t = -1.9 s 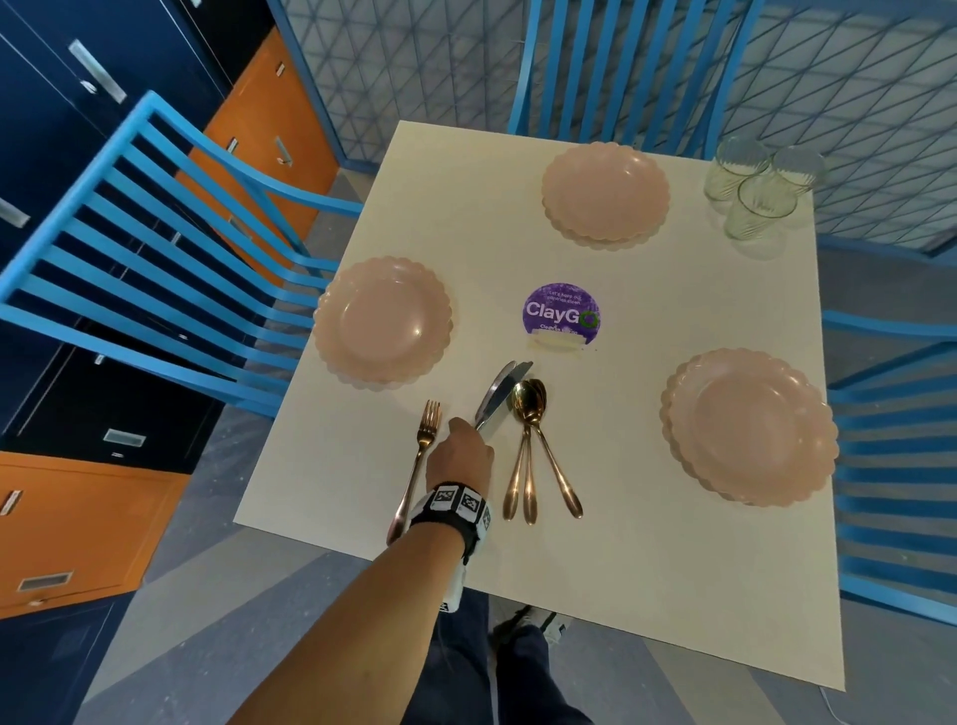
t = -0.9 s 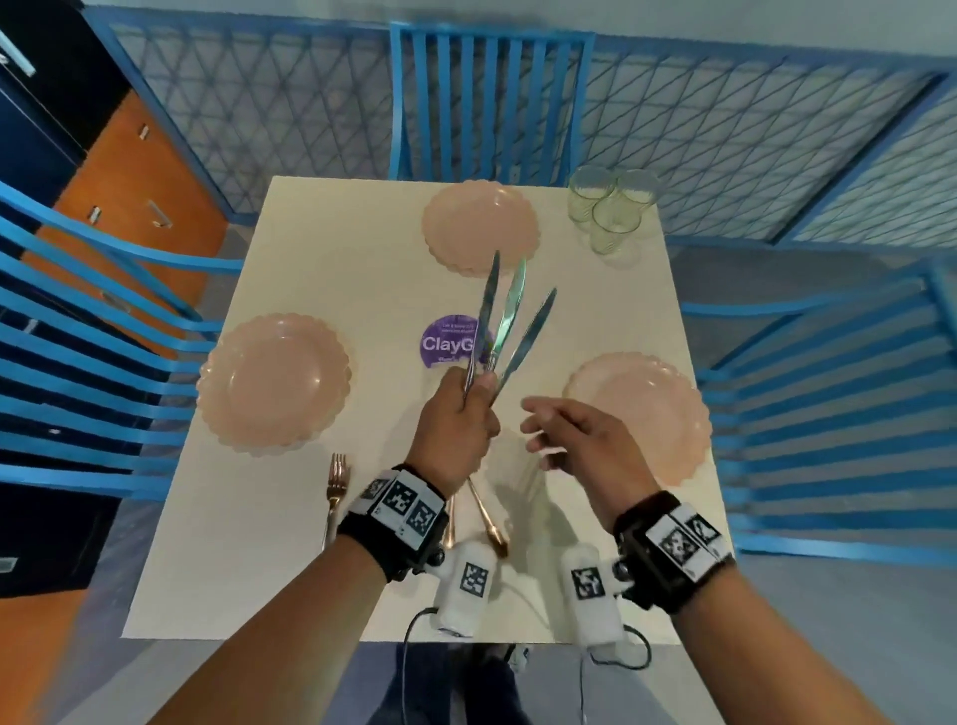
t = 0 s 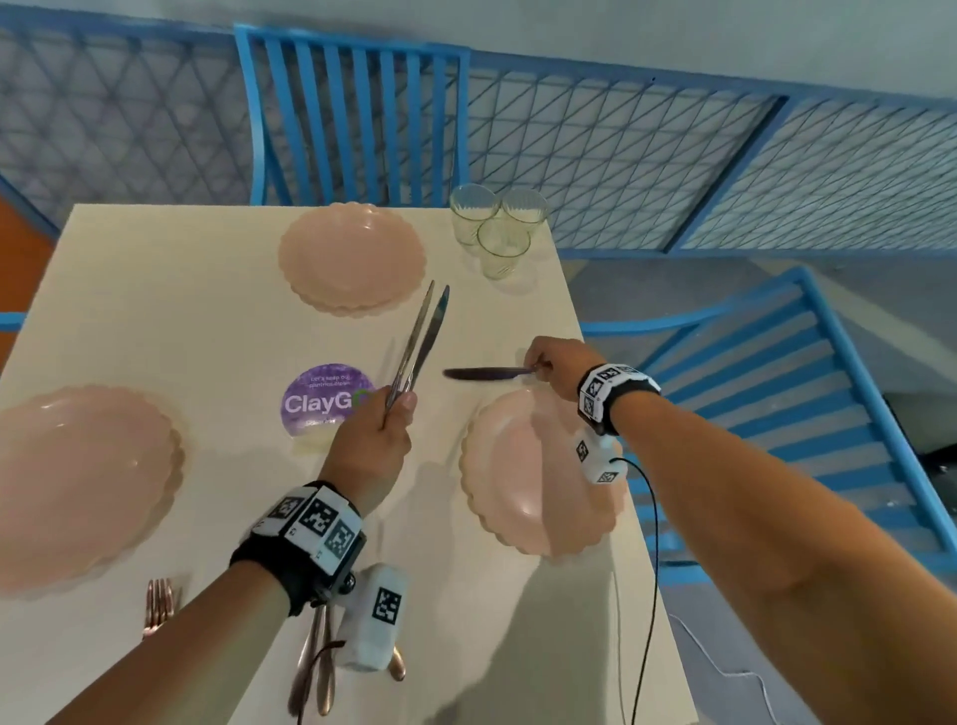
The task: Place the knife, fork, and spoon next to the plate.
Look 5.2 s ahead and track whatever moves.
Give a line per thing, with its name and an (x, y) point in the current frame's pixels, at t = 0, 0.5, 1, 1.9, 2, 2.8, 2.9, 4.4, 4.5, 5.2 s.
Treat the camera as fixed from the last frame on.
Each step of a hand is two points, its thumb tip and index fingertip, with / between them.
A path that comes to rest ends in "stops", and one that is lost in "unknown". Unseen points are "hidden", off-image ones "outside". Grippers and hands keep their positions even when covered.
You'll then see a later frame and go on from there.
silver table knife: (408, 351) (429, 357) (426, 370) (360, 444) (323, 496) (214, 270) (221, 253) hidden hidden (242, 264)
silver table knife: (423, 347) (446, 355) (444, 364) (347, 384) (322, 391) (83, 221) (87, 219) (122, 241) (120, 245) outside
left hand: (408, 392)/(407, 422) (430, 399)/(428, 428) (428, 410)/(427, 438) (324, 436)/(323, 449) (298, 451)/(298, 446) (97, 263)/(120, 292) (98, 262)/(124, 288) (124, 271)/(146, 292) (122, 274)/(143, 297) outside
right hand: (543, 373)/(531, 370) (547, 373)/(530, 373) (546, 377)/(531, 376) (397, 459)/(382, 453) (358, 528)/(347, 526) (197, 263)/(216, 272) (215, 246)/(226, 255) (243, 236)/(241, 232) (244, 238)/(242, 234) (282, 245)/(283, 242)

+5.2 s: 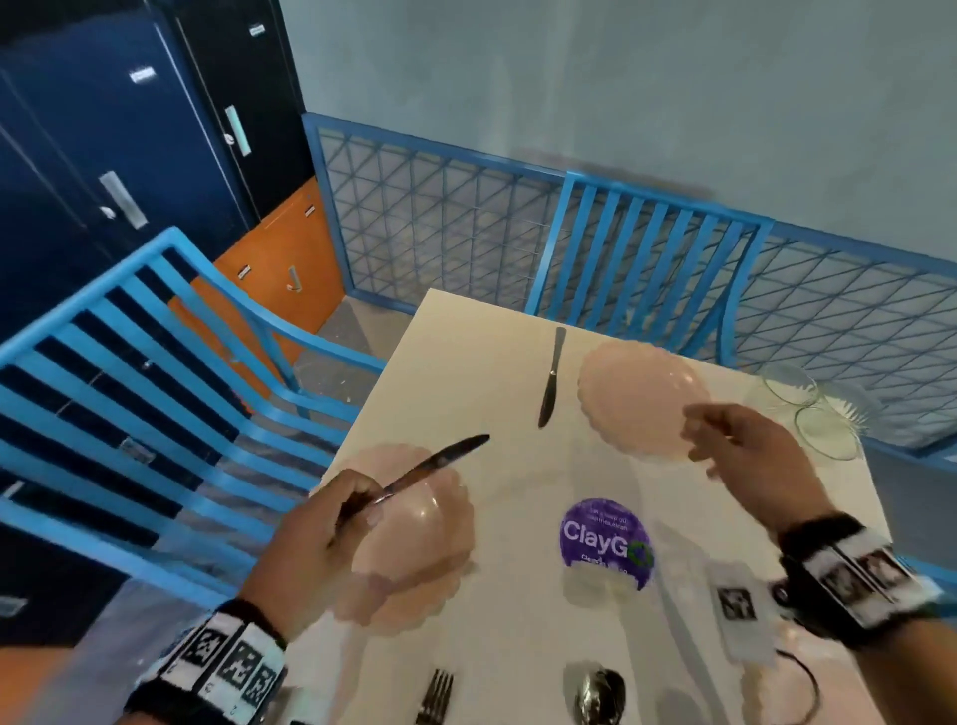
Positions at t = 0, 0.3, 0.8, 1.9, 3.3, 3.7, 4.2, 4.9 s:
silver table knife: (411, 477) hidden hidden hidden hidden hidden (328, 643) (328, 643)
gold spoon: (601, 698) (601, 698) (601, 698) (601, 698) (601, 698) (601, 698) outside outside

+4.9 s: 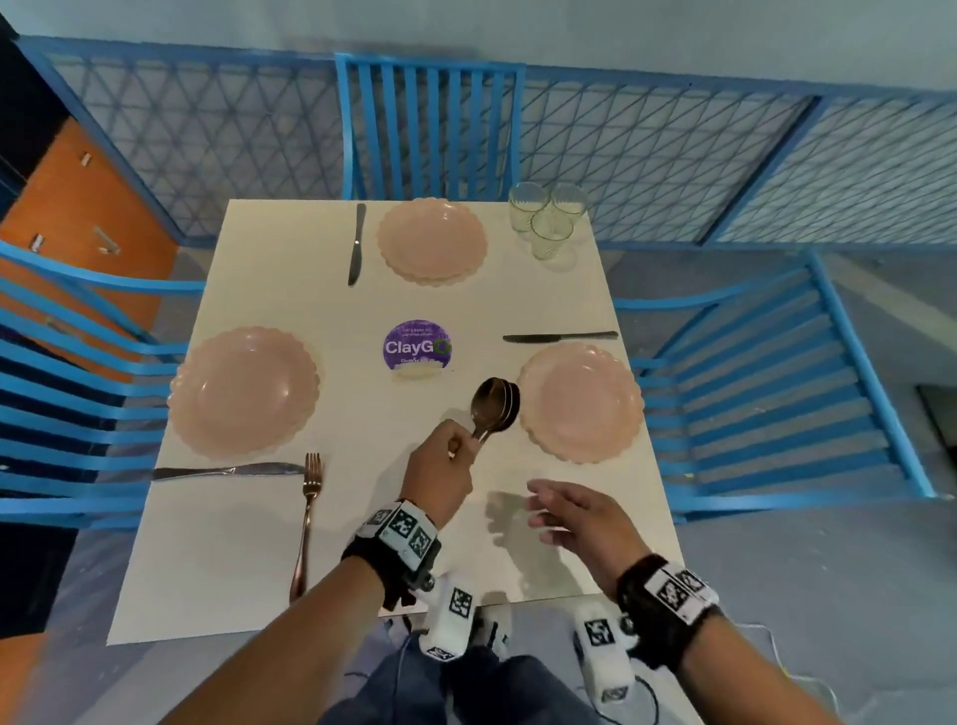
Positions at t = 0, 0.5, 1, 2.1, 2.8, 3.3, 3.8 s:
gold spoon: (478, 433) (579, 371) (552, 312) (549, 327) stops
gold spoon: (478, 433) (499, 380) (485, 337) (481, 341) (452, 354) (355, 267) (340, 258)
gold spoon: (478, 433) (500, 378) (488, 335) (484, 338) (452, 344) (293, 246) (283, 240)
left hand: (468, 442)/(471, 451) (495, 388)/(499, 395) (486, 343)/(488, 346) (484, 342)/(482, 349) (439, 362)/(447, 364) (294, 257)/(300, 260) (282, 247)/(287, 252)
right hand: (543, 494)/(532, 491) (572, 375)/(568, 382) (567, 308)/(563, 309) (569, 326)/(558, 326) (475, 395)/(462, 399) (355, 259)/(352, 265) (334, 231)/(346, 222)

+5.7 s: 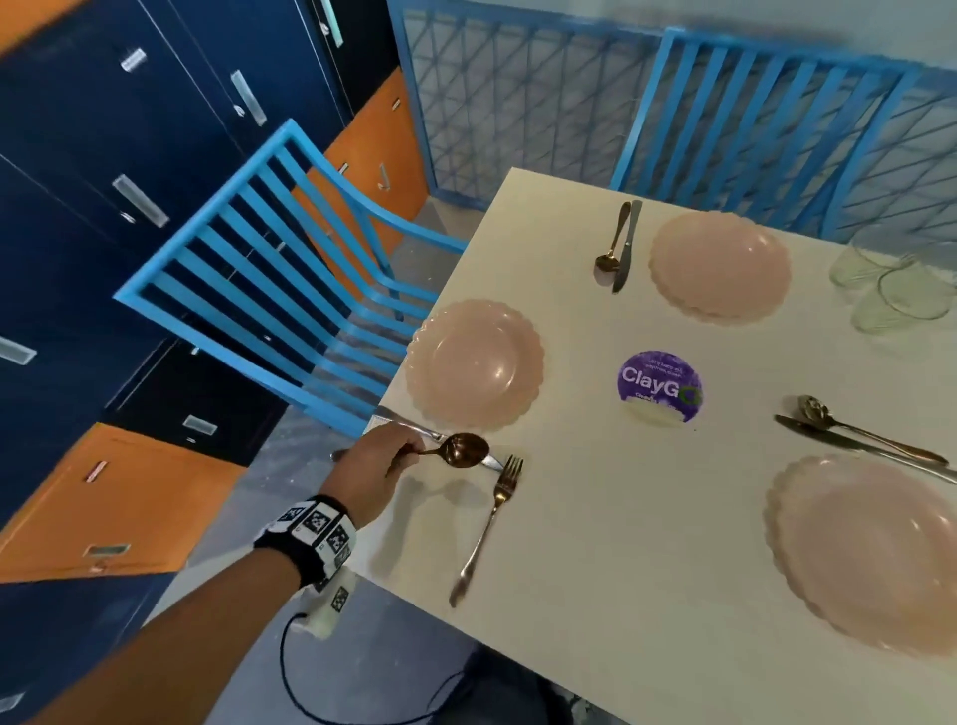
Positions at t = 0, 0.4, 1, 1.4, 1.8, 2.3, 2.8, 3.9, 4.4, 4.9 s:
gold fork: (487, 528) (487, 528) (487, 528) (487, 528) (487, 528) (487, 528) (487, 528) hidden (868, 593) (865, 685)
gold fork: hidden hidden hidden hidden hidden hidden hidden hidden (871, 604) (829, 575)
gold fork: hidden hidden hidden hidden hidden hidden hidden hidden (840, 579) (804, 556)

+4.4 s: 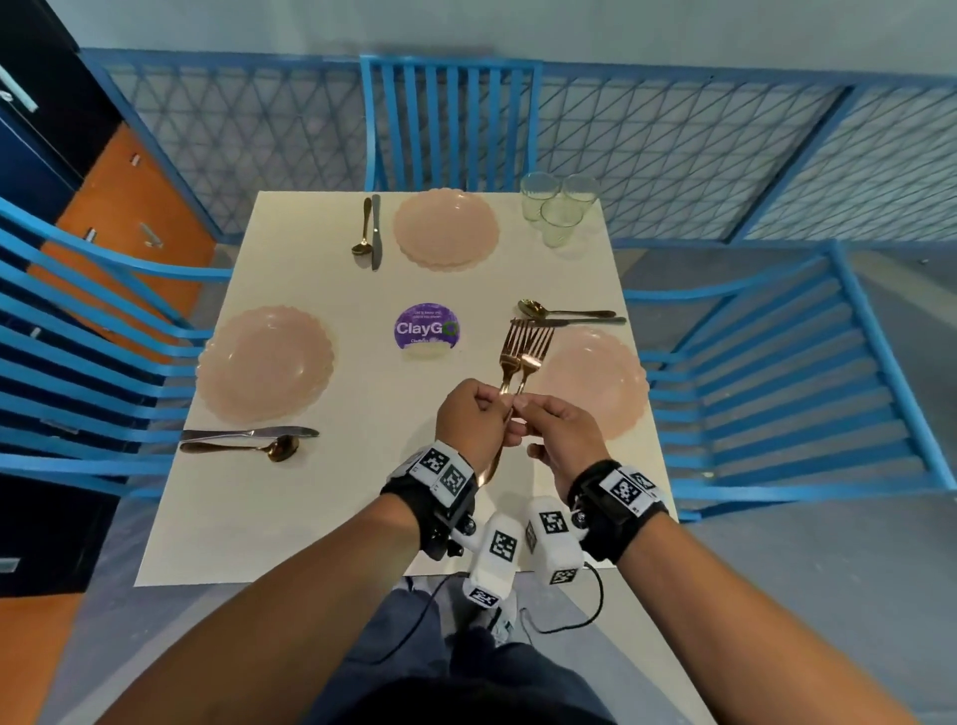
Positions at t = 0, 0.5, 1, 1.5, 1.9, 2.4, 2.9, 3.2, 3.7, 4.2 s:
gold fork: (520, 389) (586, 463) (578, 468) (585, 466) (636, 461) (636, 461) hidden hidden hidden hidden
gold fork: (504, 387) (502, 390) (511, 403) (511, 412) (518, 419) (484, 426) (507, 225) (503, 216) (503, 216) (505, 230)
gold fork: (504, 387) (509, 391) (520, 404) (521, 413) (508, 397) (467, 334) (418, 240) (422, 240) (424, 245) (349, 225)
left hand: (504, 395)/(501, 400) (500, 401)/(501, 402) (508, 413)/(509, 414) (506, 426)/(511, 427) (485, 416)/(494, 417) (455, 370)/(461, 373) (414, 272)/(415, 275) (417, 269)/(419, 274) (421, 275)/(423, 275) (347, 253)/(349, 249)
right hand: (516, 403)/(512, 406) (601, 462)/(600, 460) (605, 467)/(592, 459) (614, 468)/(598, 455) (543, 441)/(535, 430) (501, 421)/(498, 427) (510, 226)/(502, 229) (504, 219)/(506, 221) (510, 211)/(512, 217) (499, 270)/(494, 272)

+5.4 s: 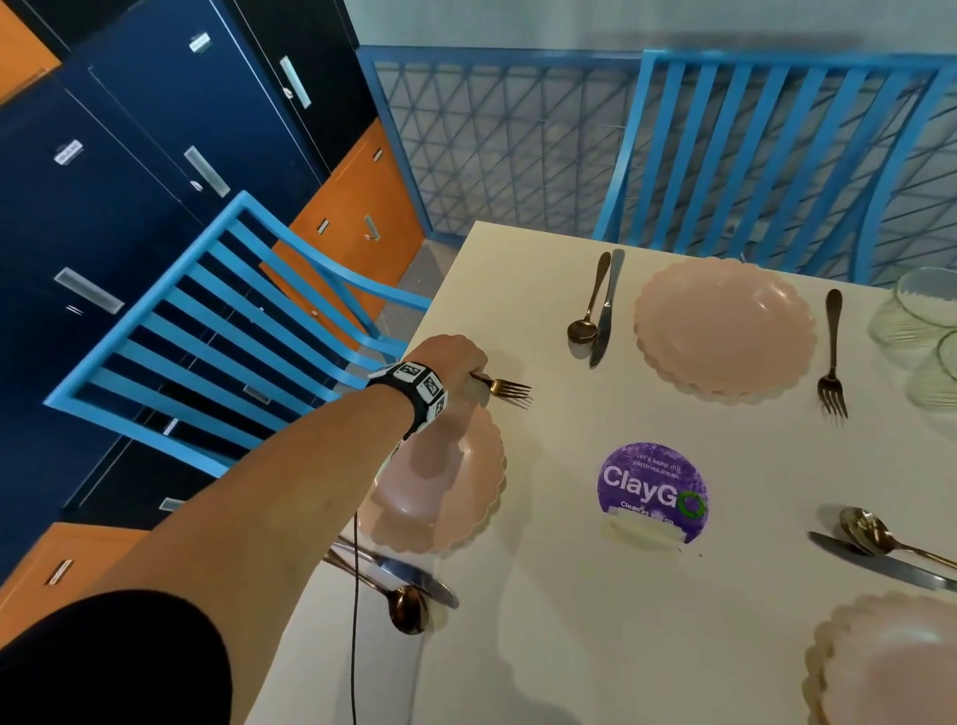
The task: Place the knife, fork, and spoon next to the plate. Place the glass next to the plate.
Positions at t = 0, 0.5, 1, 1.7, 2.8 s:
gold fork: (478, 378) (480, 379) (498, 374) stops
green-tinted ribbed glass: (915, 309) (915, 309) (915, 309) (919, 311) (660, 379)
green-tinted ribbed glass: (936, 374) (936, 374) (936, 374) outside (863, 437)
left hand: (471, 382)/(467, 379) (480, 386)/(471, 381) (735, 327)/(747, 293) (910, 349)/(896, 272) (684, 424)/(659, 361)

